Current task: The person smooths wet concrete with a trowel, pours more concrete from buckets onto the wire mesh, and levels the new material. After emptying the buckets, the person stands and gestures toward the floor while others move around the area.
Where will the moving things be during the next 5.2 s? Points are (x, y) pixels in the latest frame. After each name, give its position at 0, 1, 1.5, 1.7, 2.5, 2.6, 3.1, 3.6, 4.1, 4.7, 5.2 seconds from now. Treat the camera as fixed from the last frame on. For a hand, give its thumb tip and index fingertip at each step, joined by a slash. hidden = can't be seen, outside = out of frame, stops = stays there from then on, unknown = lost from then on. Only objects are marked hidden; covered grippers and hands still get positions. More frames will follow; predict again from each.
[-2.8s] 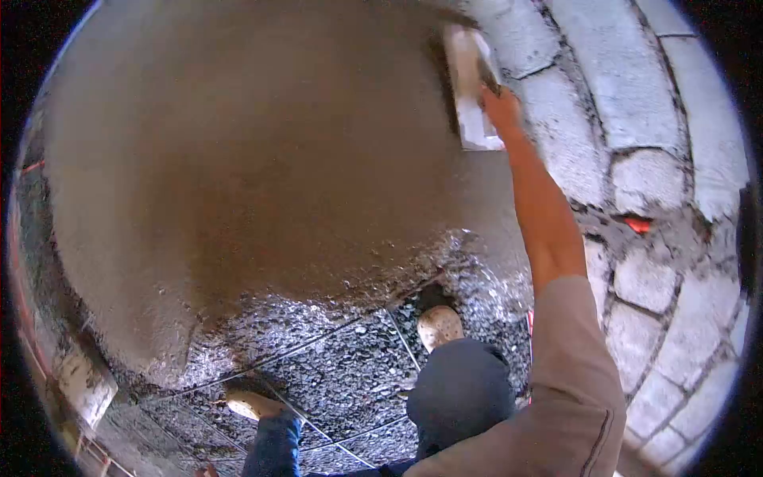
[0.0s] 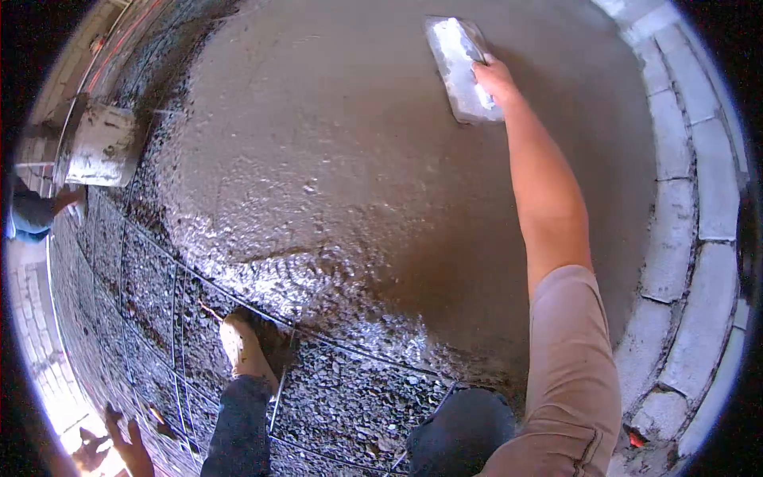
rectangular metal finishing trowel: (464, 69) (539, 112) (336, 97) (267, 131) (243, 261) (257, 214) (337, 131) (359, 304) (494, 183) (624, 280) (611, 271)
left hand: (134, 426)/(113, 410) (246, 441)/(214, 405) (226, 441)/(199, 407) (229, 451)/(199, 413) (219, 462)/(188, 421) (218, 463)/(186, 421) (232, 465)/(198, 423) (286, 460)/(245, 414) (312, 439)/(291, 389) (333, 405)/(311, 354) (346, 398)/(325, 351)
right hand: (473, 63)/(476, 59) (550, 108)/(550, 106) (341, 87)/(349, 74) (269, 124)/(278, 103) (267, 256)/(250, 240) (281, 211)/(271, 189) (348, 127)/(358, 113) (372, 316)/(367, 300) (487, 192)/(491, 184) (629, 281)/(632, 281) (617, 275)/(621, 270)

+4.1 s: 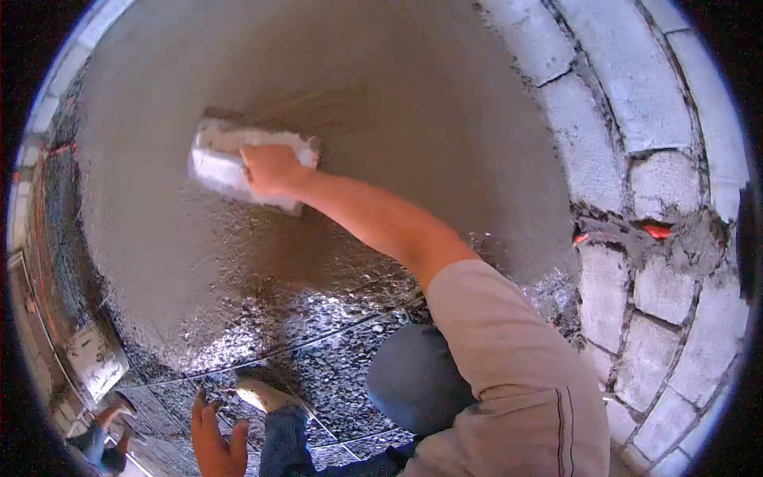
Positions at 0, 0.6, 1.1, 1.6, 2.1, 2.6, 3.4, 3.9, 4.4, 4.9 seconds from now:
rectangular metal finishing trowel: (250, 162) (492, 90) (469, 95) (409, 216) (523, 166) (405, 232) (531, 210) (465, 235) (543, 229) (466, 222)
left hand: (241, 426)/(210, 400) (243, 398)/(215, 374) (250, 389)/(219, 367) (235, 383)/(214, 352) (231, 331)/(210, 307) (228, 324)/(209, 299) (234, 310)/(220, 286) (227, 289)/(213, 263) (243, 277)/(227, 253) (237, 291)/(221, 264)
right hand: (249, 174)/(253, 163) (497, 87)/(504, 83) (478, 93)/(482, 84) (429, 224)/(426, 206) (537, 173)/(541, 168) (411, 246)/(410, 226) (540, 221)/(548, 210) (469, 254)/(473, 237) (554, 245)/(559, 238) (468, 236)/(472, 223)

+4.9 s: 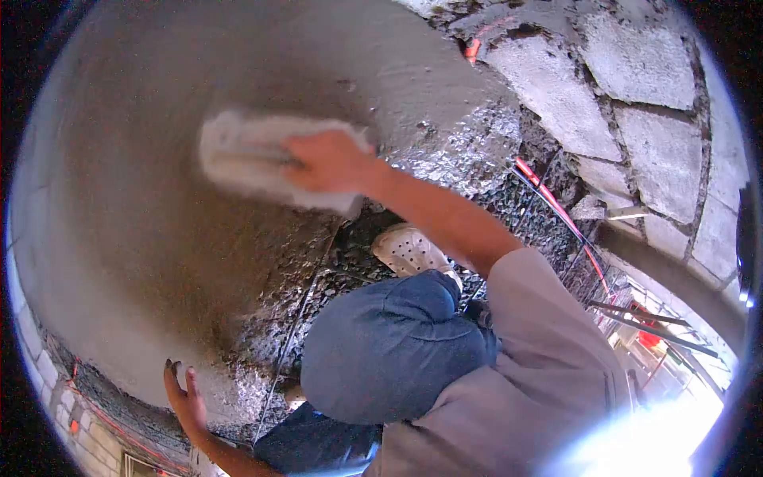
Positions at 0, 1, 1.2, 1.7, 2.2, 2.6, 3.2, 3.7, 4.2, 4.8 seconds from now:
rectangular metal finishing trowel: (280, 161) (265, 100) (198, 185) (204, 248) (191, 263) (188, 294) (192, 298) (196, 295) (198, 295) (180, 296)
left hand: (188, 372)/(170, 361) (188, 379)/(165, 369) (187, 380)/(164, 369) (187, 296)/(174, 271) (175, 310)/(162, 284) (176, 339)/(160, 317) (182, 341)/(166, 322) (183, 341)/(168, 324) (187, 339)/(171, 321) (180, 327)/(167, 305)
right hand: (292, 173)/(291, 153) (265, 105)/(284, 90) (196, 200)/(204, 182) (225, 289)/(214, 272) (492, 168)/(499, 149) (464, 233)/(468, 203) (498, 166)/(506, 143) (497, 161)/(500, 152) (497, 162)/(500, 150) (380, 175)/(371, 134)

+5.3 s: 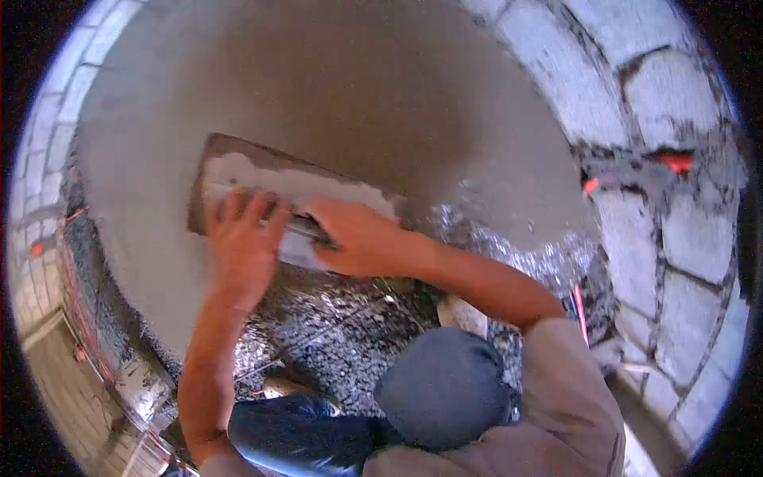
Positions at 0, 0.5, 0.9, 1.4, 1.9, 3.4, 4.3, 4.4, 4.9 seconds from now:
rectangular metal finishing trowel: (292, 205) (436, 134) (607, 313) (447, 342) (473, 315) (530, 163) (510, 174) (504, 181) (520, 138)
left hand: (270, 234)/(284, 204) (173, 216)/(161, 186) (215, 399)/(201, 376) (322, 448)/(315, 436) (360, 419)/(353, 408) (395, 401)/(386, 394) (396, 392)/(387, 387) stops
right hand: (316, 249)/(305, 213) (444, 121)/(452, 88) (680, 42)/(672, 58) (456, 336)/(453, 331) (488, 313)/(480, 311) (537, 167)/(545, 146) (516, 185)/(522, 163) (510, 193)/(514, 170) (523, 132)/(529, 116)

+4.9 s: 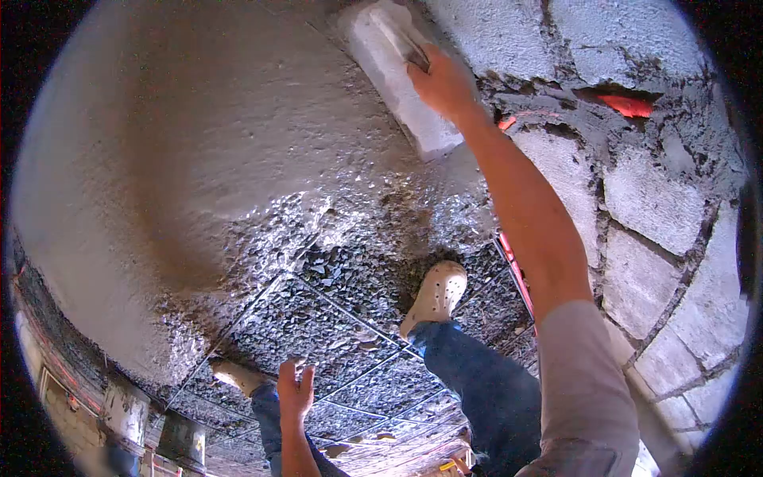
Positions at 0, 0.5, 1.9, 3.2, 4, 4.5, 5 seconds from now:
rectangular metal finishing trowel: (403, 76) (399, 72) (262, 95) (257, 47) (103, 240) (122, 348) (144, 338)
left hand: (310, 370)/(301, 365) (300, 372)/(292, 367) (286, 387)/(274, 378) (249, 408)/(240, 400) (232, 426)/(227, 416) (203, 433)/(201, 423) (193, 398)/(194, 398)
right hand: (405, 69)/(415, 49) (398, 54)/(407, 36) (253, 86)/(265, 75) (244, 36)/(252, 24) (96, 240)/(97, 229) (119, 350)/(115, 336) (147, 347)/(137, 329)

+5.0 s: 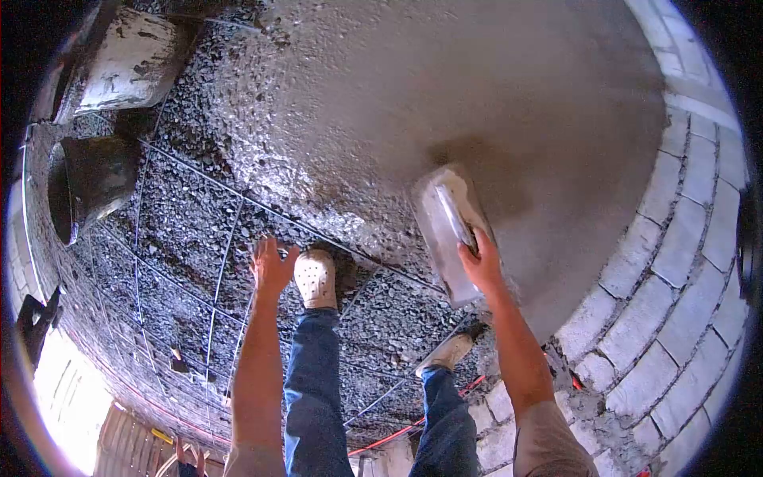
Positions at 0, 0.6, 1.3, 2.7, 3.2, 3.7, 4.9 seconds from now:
rectangular metal finishing trowel: (455, 233) (457, 249) (449, 261) (434, 366) (418, 371) (415, 399) (408, 400)
left hand: (297, 252)/(281, 245) (321, 303)/(303, 292) (229, 375)/(217, 369) (173, 387)/(168, 380) (168, 387)/(161, 378) (259, 409)/(244, 399) (262, 442)/(247, 435)
right hand: (459, 246)/(468, 229) (465, 261)/(477, 242) (447, 279)/(466, 258) (438, 394)/(447, 384) (428, 397)/(434, 390) (417, 416)/(420, 415) (403, 406)/(415, 401)

